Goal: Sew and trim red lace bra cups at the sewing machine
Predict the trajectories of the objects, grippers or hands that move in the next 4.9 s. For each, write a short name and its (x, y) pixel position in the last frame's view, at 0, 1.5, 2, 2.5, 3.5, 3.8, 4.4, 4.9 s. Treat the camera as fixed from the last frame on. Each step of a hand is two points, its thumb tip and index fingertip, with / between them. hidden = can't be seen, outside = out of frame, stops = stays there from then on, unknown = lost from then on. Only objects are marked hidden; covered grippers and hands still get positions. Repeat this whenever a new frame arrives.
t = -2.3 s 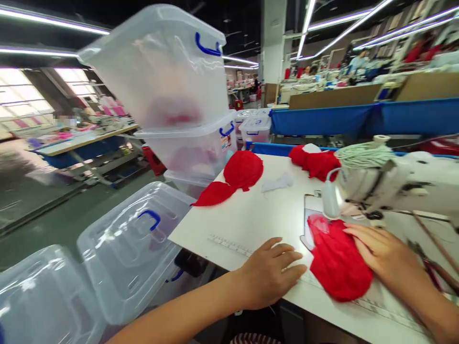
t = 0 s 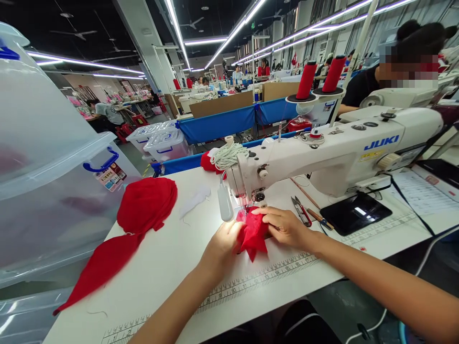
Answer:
red lace bra cup: (252, 232) (260, 238) (255, 228) (257, 214) (262, 243) (264, 244) stops
left hand: (237, 239)/(248, 231) (237, 240)/(244, 246) (243, 219)/(246, 228) (250, 227)/(250, 227) (245, 227)/(250, 232) (249, 241)/(251, 237) (263, 267)/(252, 230) (266, 266)/(252, 230)
right hand: (270, 223)/(265, 231) (264, 220)/(266, 229) (261, 222)/(265, 228) (258, 208)/(261, 210) (262, 224)/(260, 233) (262, 223)/(265, 233) (265, 224)/(266, 232) (266, 225)/(266, 232)

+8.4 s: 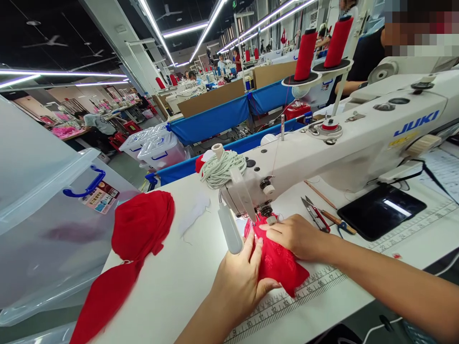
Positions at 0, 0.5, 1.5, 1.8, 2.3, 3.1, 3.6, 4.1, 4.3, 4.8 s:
left hand: (282, 284)/(262, 241) (278, 282)/(261, 242) (280, 287)/(260, 245) (282, 286)/(261, 243) (280, 285)/(259, 243) (266, 256)/(258, 239) (275, 277)/(258, 238) (275, 272)/(259, 236) (269, 266)/(256, 236) (262, 253)/(259, 237)

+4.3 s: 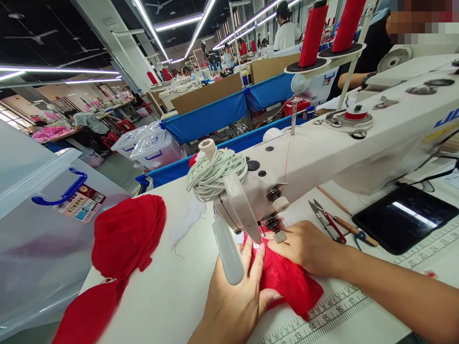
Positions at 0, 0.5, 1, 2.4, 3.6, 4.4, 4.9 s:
left hand: (276, 287)/(259, 248) (267, 272)/(262, 250) (276, 290)/(260, 249) (272, 279)/(260, 250) (270, 286)/(255, 249) (273, 280)/(260, 250) (277, 284)/(260, 250)

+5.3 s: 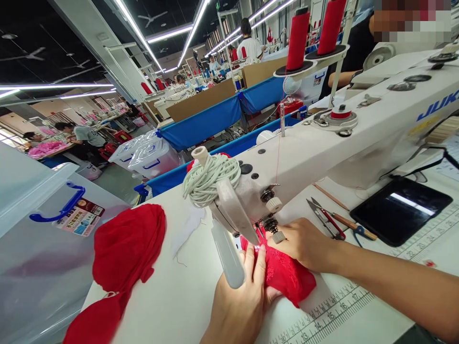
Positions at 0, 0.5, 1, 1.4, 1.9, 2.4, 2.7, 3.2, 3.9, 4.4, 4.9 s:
red lace bra cup: (283, 269) (276, 268) (280, 267) (287, 278) (278, 274) (265, 251) (257, 250) (260, 253) (275, 276) (266, 252) (270, 248)
left hand: (273, 281)/(260, 250) (261, 288)/(257, 258) (248, 294)/(263, 310) (282, 329)/outside (256, 271)/(270, 258) (254, 248)/(251, 271) (257, 250)/(253, 273) (253, 264)/(252, 277) (256, 267)/(256, 288) (256, 247)/(263, 246) (265, 249)/(267, 254)
right hand: (276, 240)/(285, 253) (278, 243)/(276, 250) (278, 242)/(279, 251) (277, 243)/(274, 252) (282, 269)/(286, 271) (283, 273)/(295, 268) (265, 262)/(278, 260) (279, 257)/(279, 259) (282, 251)/(280, 262) (281, 240)/(276, 244) (287, 235)/(271, 225)

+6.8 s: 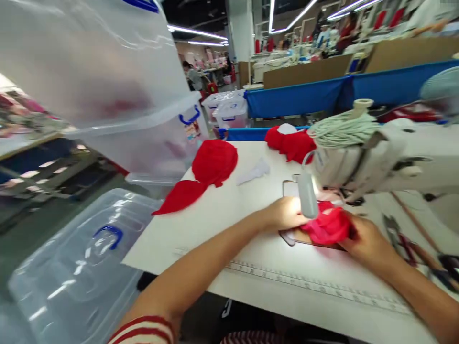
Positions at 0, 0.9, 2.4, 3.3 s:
red lace bra cup: (327, 225) (335, 225) (327, 238) (324, 235)
right hand: (331, 230)/(338, 235) (344, 222)/(360, 242) (336, 223)/(334, 234) (344, 223)/(336, 232)

